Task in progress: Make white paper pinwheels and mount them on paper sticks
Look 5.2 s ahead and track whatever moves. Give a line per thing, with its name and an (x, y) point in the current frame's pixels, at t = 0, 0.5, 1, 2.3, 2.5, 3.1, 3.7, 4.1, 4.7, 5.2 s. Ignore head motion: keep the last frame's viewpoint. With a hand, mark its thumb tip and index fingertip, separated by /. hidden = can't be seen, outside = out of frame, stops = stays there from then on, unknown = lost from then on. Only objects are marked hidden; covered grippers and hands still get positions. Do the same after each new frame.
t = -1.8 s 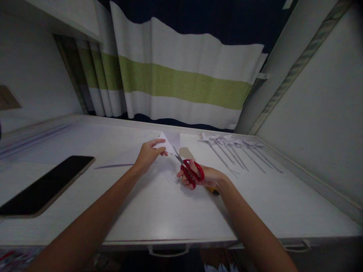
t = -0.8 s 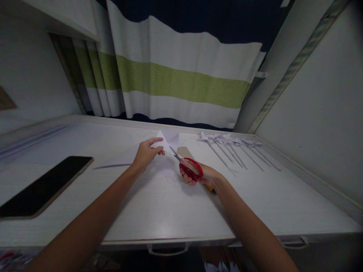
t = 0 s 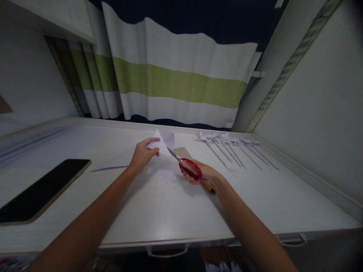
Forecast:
red-handled scissors: (186, 165) (190, 154) (198, 152) (186, 157) (185, 161) (184, 169) stops
white paper pinwheel square: (164, 141) (172, 162) (182, 148) (161, 141) (161, 140) (165, 139) (167, 142) stops
left hand: (158, 149)/(160, 139) (164, 161)/(173, 157) (179, 158)/(179, 150) (157, 147)/(157, 142) (157, 147)/(157, 141) (162, 147)/(161, 141) (164, 149)/(163, 143) stops
right hand: (182, 162)/(185, 174) (181, 159)/(187, 158) (185, 154)/(192, 155) (181, 168)/(186, 157) (175, 176)/(184, 161) (183, 158)/(171, 178) (187, 155)/(173, 179) stops

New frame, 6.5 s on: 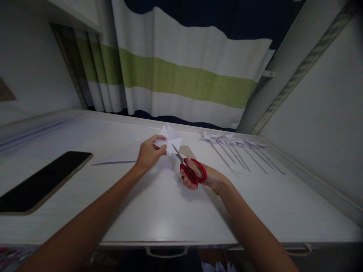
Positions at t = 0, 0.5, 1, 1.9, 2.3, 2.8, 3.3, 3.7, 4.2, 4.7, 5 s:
red-handled scissors: (188, 167) (188, 167) (191, 166) (199, 150) (195, 153) (189, 158) (189, 170) stops
white paper pinwheel square: (170, 138) (170, 139) (167, 137) (183, 149) (169, 141) (166, 140) (166, 138) (169, 139) (171, 142) stops
left hand: (167, 146)/(167, 140) (166, 146)/(166, 139) (161, 144)/(162, 138) (179, 149)/(183, 149) (165, 147)/(164, 143) (162, 145)/(162, 139) (163, 142)/(162, 137) (165, 143)/(164, 139) (167, 145)/(167, 141) stops
right hand: (186, 157)/(182, 177) (185, 159)/(185, 176) (187, 158)/(188, 173) (195, 153)/(196, 152) (192, 153)/(194, 160) (179, 170)/(187, 157) (186, 163)/(181, 179) (187, 161)/(180, 178) stops

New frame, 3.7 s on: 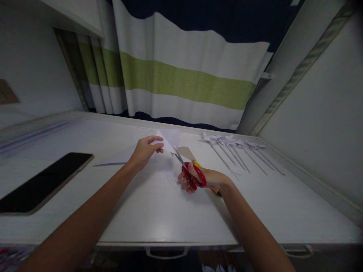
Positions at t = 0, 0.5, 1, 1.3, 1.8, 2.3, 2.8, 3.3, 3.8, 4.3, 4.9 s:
red-handled scissors: (188, 170) (188, 169) (188, 169) (188, 169) (189, 169) (189, 168) (196, 165) (214, 164) (218, 164) stops
white paper pinwheel square: (168, 141) (171, 143) (171, 143) (171, 143) (170, 143) (170, 143) (168, 145) (176, 169) (185, 173) (185, 196) (195, 190)
white paper offcut sheet: (172, 170) (172, 170) (172, 170) (172, 170) (172, 170) (172, 170) (172, 170) (172, 170) (173, 160) (175, 152) (176, 151)
left hand: (165, 144)/(164, 140) (167, 147)/(167, 142) (166, 147)/(167, 142) (166, 148)/(166, 142) (165, 148)/(166, 143) (166, 148)/(166, 143) (166, 149)/(165, 145) (172, 162)/(171, 170) (176, 178)/(175, 169) (170, 166)/(174, 158) (190, 199)/(191, 192)
right hand: (187, 161)/(179, 179) (186, 160)/(177, 178) (186, 160)/(177, 179) (187, 160)/(178, 180) (187, 160)/(182, 180) (183, 161)/(183, 177) (191, 160)/(194, 175) (218, 167)/(217, 166) (189, 167)/(190, 172) (194, 187)/(197, 191) (194, 178)/(193, 177)

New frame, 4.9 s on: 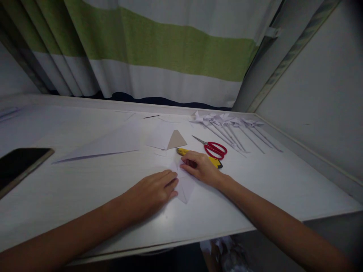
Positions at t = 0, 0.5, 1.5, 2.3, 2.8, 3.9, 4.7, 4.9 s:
white paper pinwheel square: (183, 180) (183, 179) (185, 178) (183, 176) (182, 176) (180, 177) (182, 175) (184, 172)
left hand: (177, 192)/(178, 182) (176, 186)/(178, 180) (171, 187)/(181, 182) (174, 186)/(181, 178) (176, 185)/(182, 179) (173, 187)/(180, 179) stops
right hand: (183, 166)/(182, 165) (189, 168)/(184, 169) (197, 166)/(198, 169) (192, 170)/(194, 172) (185, 176)/(185, 178) (186, 181)/(180, 180) (188, 175)/(186, 175) (199, 184)/(194, 181)

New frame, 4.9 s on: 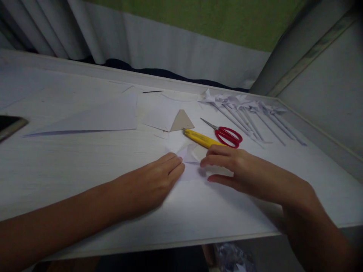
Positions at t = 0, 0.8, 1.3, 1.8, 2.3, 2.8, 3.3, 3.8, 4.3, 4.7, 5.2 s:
white paper pinwheel square: (188, 160) (187, 161) (186, 161) (183, 162) (182, 162) (180, 164) (183, 161) (185, 161) stops
left hand: (174, 177)/(181, 176) (172, 176)/(182, 174) (170, 177)/(184, 175) (169, 176)/(183, 174) (169, 177)/(180, 174) (157, 176)/(177, 171) (169, 169)/(180, 170) (166, 169)/(181, 172) (171, 169)/(182, 172) (172, 163)/(182, 164) (174, 166)/(186, 167)
right hand: (208, 176)/(201, 171) (204, 168)/(199, 167) (197, 172)/(189, 173) (187, 157)/(186, 159) (187, 157)/(186, 158) (186, 159)/(183, 161) (197, 161)/(186, 164) stops

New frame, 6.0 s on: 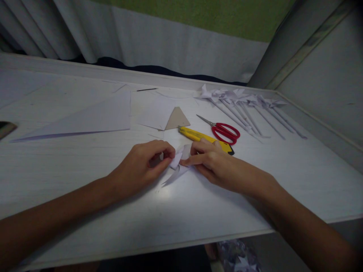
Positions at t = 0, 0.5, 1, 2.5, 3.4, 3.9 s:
yellow utility knife: (204, 138) (204, 138) (204, 138) (203, 139) (281, 108) (228, 152)
left hand: (172, 160)/(173, 160) (175, 171)/(183, 169) (175, 176)/(182, 169) (172, 173)/(182, 168) (172, 187)/(183, 169) (175, 191)/(183, 169)
right hand: (193, 166)/(180, 168) (191, 169)/(182, 171) (190, 168)/(184, 170) (209, 143)/(201, 137) (258, 95)/(241, 114) (205, 152)/(202, 149)

